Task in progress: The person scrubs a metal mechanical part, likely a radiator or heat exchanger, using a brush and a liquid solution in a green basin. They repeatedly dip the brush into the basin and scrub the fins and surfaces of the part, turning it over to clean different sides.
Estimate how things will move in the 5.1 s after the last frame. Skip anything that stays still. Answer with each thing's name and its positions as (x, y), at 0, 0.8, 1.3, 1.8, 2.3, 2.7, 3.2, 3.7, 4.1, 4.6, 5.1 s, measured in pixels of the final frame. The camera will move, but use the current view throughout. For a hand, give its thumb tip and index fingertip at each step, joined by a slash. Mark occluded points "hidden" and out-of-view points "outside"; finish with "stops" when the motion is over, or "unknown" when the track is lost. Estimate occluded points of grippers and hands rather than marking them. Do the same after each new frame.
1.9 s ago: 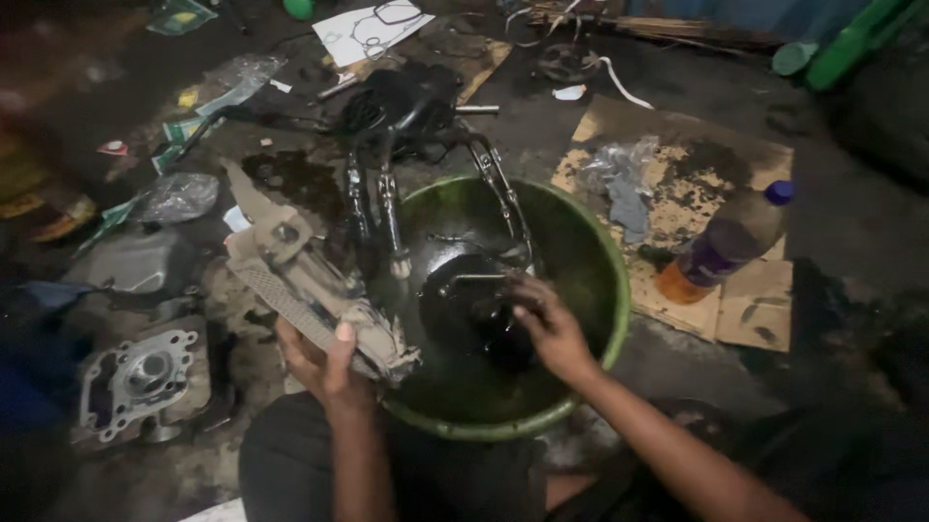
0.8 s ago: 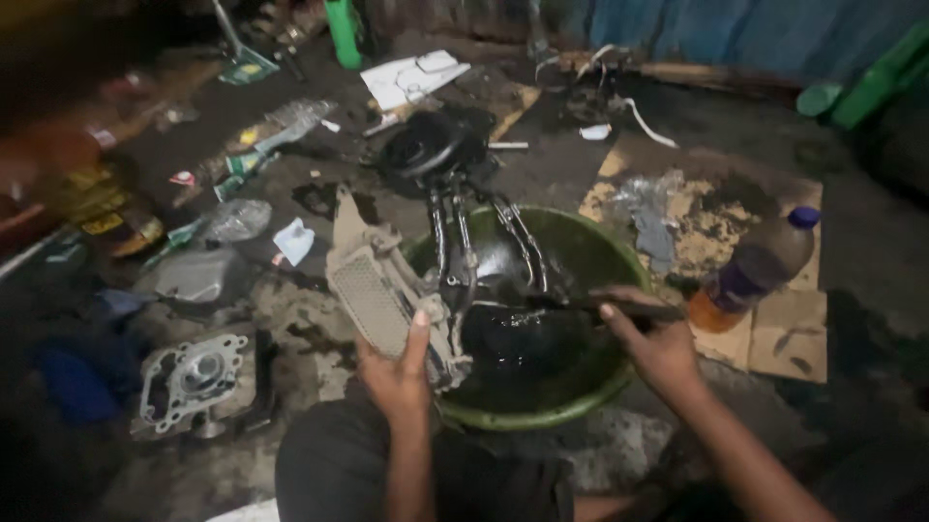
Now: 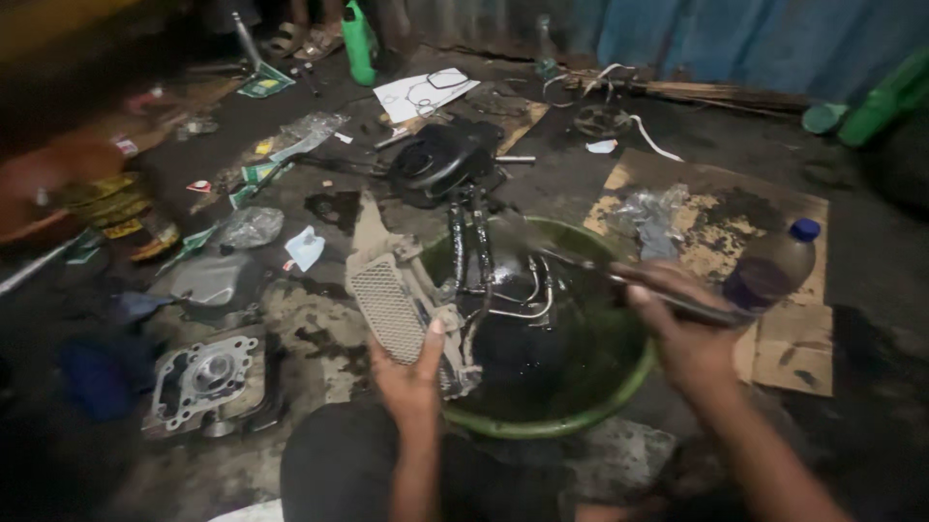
dark-handled paintbrush: (617, 276) (584, 384) (570, 335) (560, 310) (597, 332) (606, 308) (557, 349) (563, 329) (541, 365) (571, 343) (583, 334)
left hand: (437, 326)/(401, 306) (432, 322)/(401, 305) (430, 322)/(397, 306) (432, 325)/(397, 307) (432, 322)/(399, 305) (430, 323)/(396, 306) (431, 322)/(398, 304) (429, 323)/(398, 306) (431, 324)/(400, 305) (414, 323)/(394, 308) (420, 328)/(404, 311)
right hand: (632, 291)/(620, 274) (586, 384)/(570, 365) (592, 329)/(576, 330) (588, 304)/(570, 312) (620, 329)/(612, 327) (622, 313)/(603, 312) (587, 326)/(573, 341) (583, 326)/(562, 337) (548, 359)/(540, 350) (578, 334)/(564, 337) (603, 327)/(584, 321)

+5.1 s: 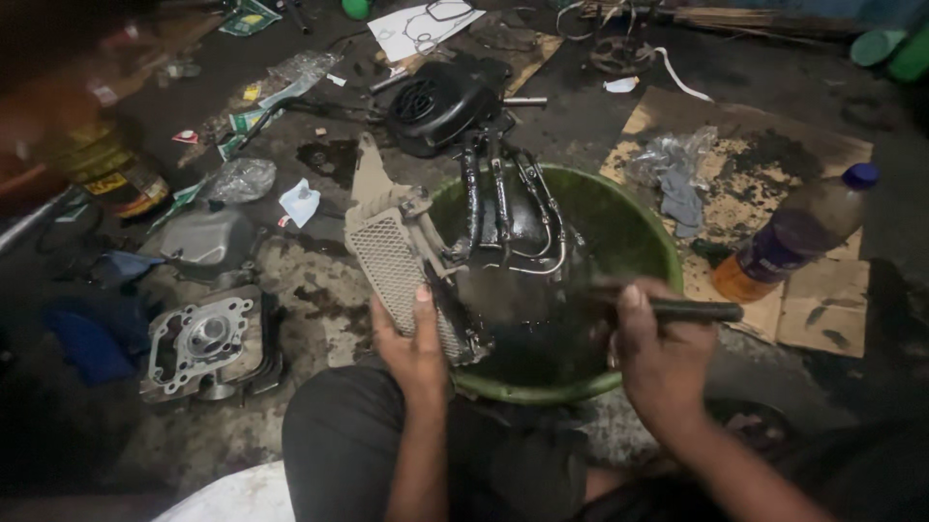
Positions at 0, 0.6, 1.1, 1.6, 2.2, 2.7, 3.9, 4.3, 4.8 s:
metal oil cooler with mesh grille and hoses: (405, 265) (412, 271) (412, 272) (412, 271) (429, 277) (423, 280) stops
dark-handled paintbrush: (602, 302) (559, 256) (579, 317) (673, 282) (531, 294) (538, 290) (693, 180) (556, 176) (524, 162)
left hand: (422, 294)/(404, 276) (432, 300)/(408, 278) (434, 301)/(408, 277) (429, 301)/(408, 279) (412, 277)/(415, 274) (397, 279)/(415, 286) (396, 274)/(415, 274) stops
right hand: (626, 294)/(603, 286) (594, 263)/(568, 252) (595, 293)/(580, 290) (711, 264)/(677, 281) (541, 303)/(537, 289) (531, 281)/(531, 280) (758, 166)/(730, 169) (598, 131)/(567, 173) (520, 135)/(522, 180)

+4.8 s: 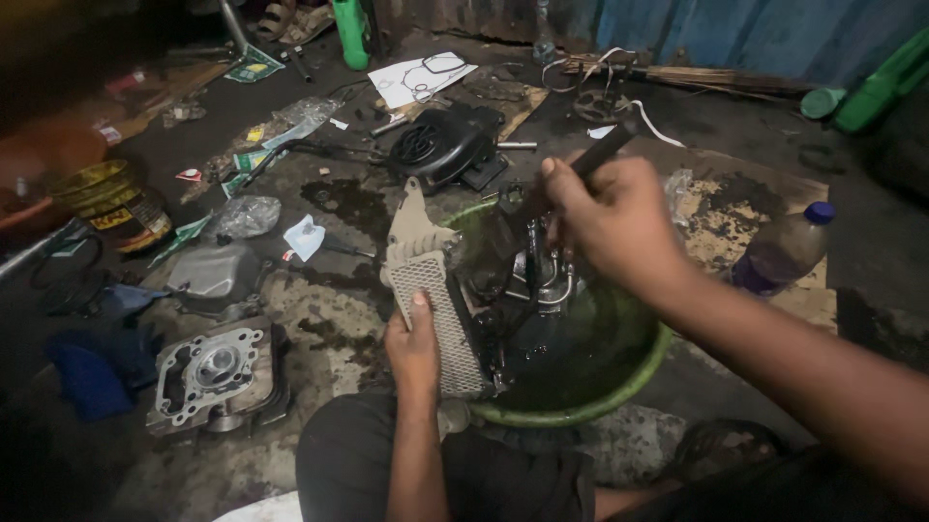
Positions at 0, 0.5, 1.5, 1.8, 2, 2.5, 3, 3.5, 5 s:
dark-handled paintbrush: (549, 191) (543, 200) (540, 202) (533, 187) (538, 197) (500, 235) (453, 232) (554, 199) (512, 274)
right hand: (546, 169)/(546, 207) (502, 227)/(515, 215) (485, 244)/(495, 237) (485, 251)/(492, 240) (467, 254)/(489, 225) (469, 257)/(469, 243) (465, 286)/(475, 255) (485, 242)/(508, 228) (488, 302)/(496, 287)

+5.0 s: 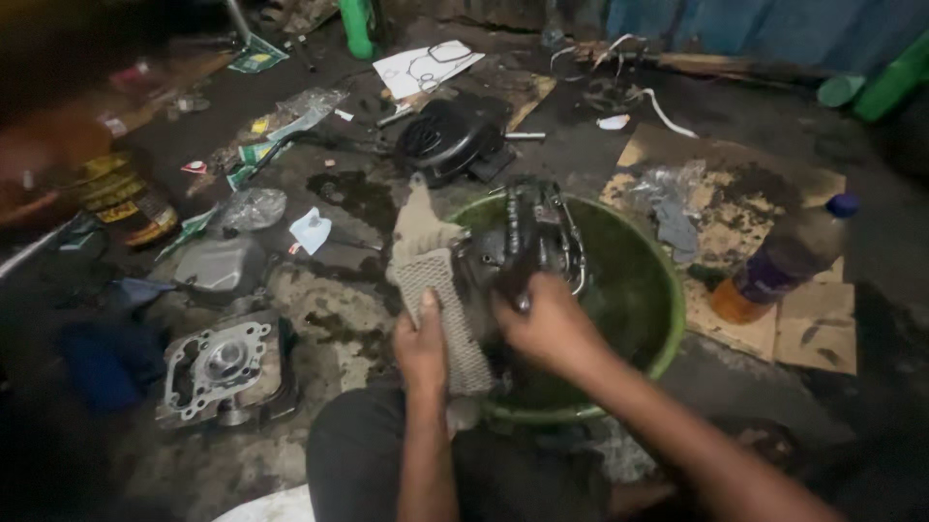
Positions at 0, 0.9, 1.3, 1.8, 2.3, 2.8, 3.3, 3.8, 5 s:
dark-handled paintbrush: (518, 273) (581, 289) (503, 338) (534, 320) (506, 388) (513, 352) (534, 353) (489, 257) (545, 221)
left hand: (426, 294)/(439, 298) (402, 307)/(430, 310) (416, 302)/(429, 300) (413, 296)/(434, 297) (417, 293)/(440, 306) (425, 293)/(439, 299) (436, 291)/(444, 287) (418, 305)/(431, 307) (441, 305)/(450, 303)
right hand: (495, 301)/(503, 286) (513, 274)/(533, 250) (491, 347)/(492, 325) (501, 356)/(507, 339) (502, 384)/(494, 345) (502, 364)/(505, 330) (517, 370)/(520, 346) (471, 280)/(474, 252) (506, 287)/(513, 278)

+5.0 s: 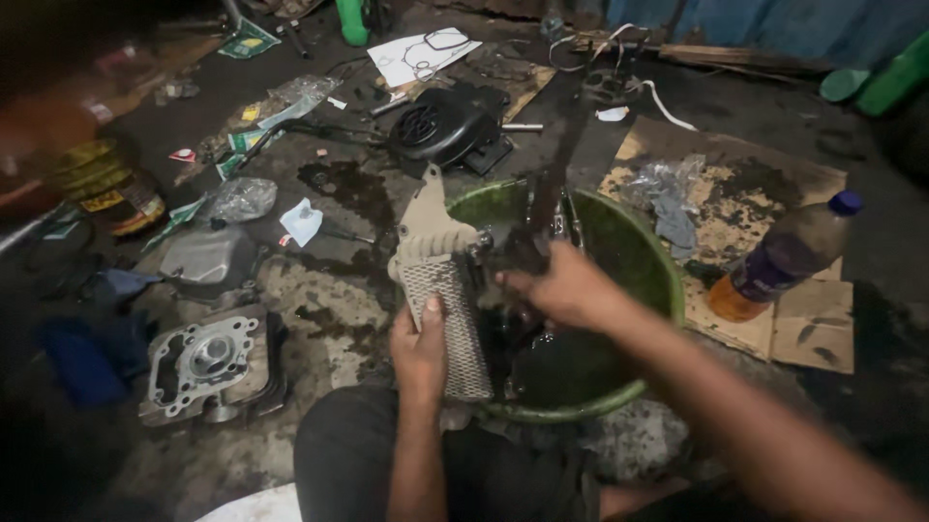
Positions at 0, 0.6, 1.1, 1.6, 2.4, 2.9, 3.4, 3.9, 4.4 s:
metal oil cooler with mesh grille and hoses: (446, 306) (445, 303) (425, 289) (434, 286) (434, 295) (442, 298) (451, 293) (450, 288) (465, 298)
dark-handled paintbrush: (544, 210) (578, 201) (474, 313) (499, 293) (530, 326) (518, 377) (459, 449) (463, 348) (479, 380)
left hand: (434, 297)/(443, 295) (432, 297)/(434, 288) (408, 290)/(429, 294) (415, 277)/(430, 290) (418, 288)/(430, 291) (425, 289)/(436, 288) (404, 293)/(437, 293) (413, 298)/(441, 296) (424, 301)/(449, 301)
right hand: (503, 279)/(510, 270) (553, 233)/(590, 235) (487, 340)/(476, 282) (473, 321)/(483, 301) (499, 332)/(509, 311) (513, 387)/(517, 362) (486, 442)/(462, 412) (504, 317)/(467, 291) (507, 345)/(473, 310)

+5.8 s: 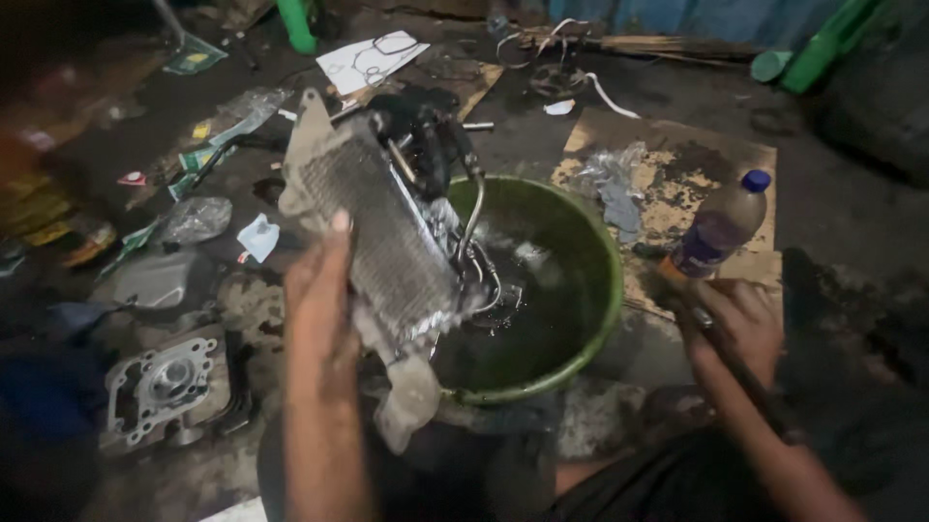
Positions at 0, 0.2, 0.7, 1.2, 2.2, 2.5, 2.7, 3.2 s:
metal oil cooler with mesh grille and hoses: (377, 239) (413, 209) (394, 223) (366, 200) (405, 197) (433, 220) (435, 217) (448, 230)
dark-handled paintbrush: (711, 334) (677, 328) (608, 242) (514, 245) (628, 116) (452, 88) (491, 185) (451, 121)
left hand: (340, 227)/(368, 225) (380, 190)/(398, 186) (372, 229)/(375, 200) (333, 222)/(320, 180) (375, 208)/(365, 178) (401, 216)/(393, 191) (366, 213)/(378, 190) (375, 216)/(391, 195)
right hand: (677, 307)/(691, 283) (628, 313)/(647, 287) (581, 246)/(589, 235) (501, 257)/(500, 257) (578, 147)/(583, 156) (412, 139)/(404, 120) (452, 168)/(419, 181) (424, 138)/(401, 123)

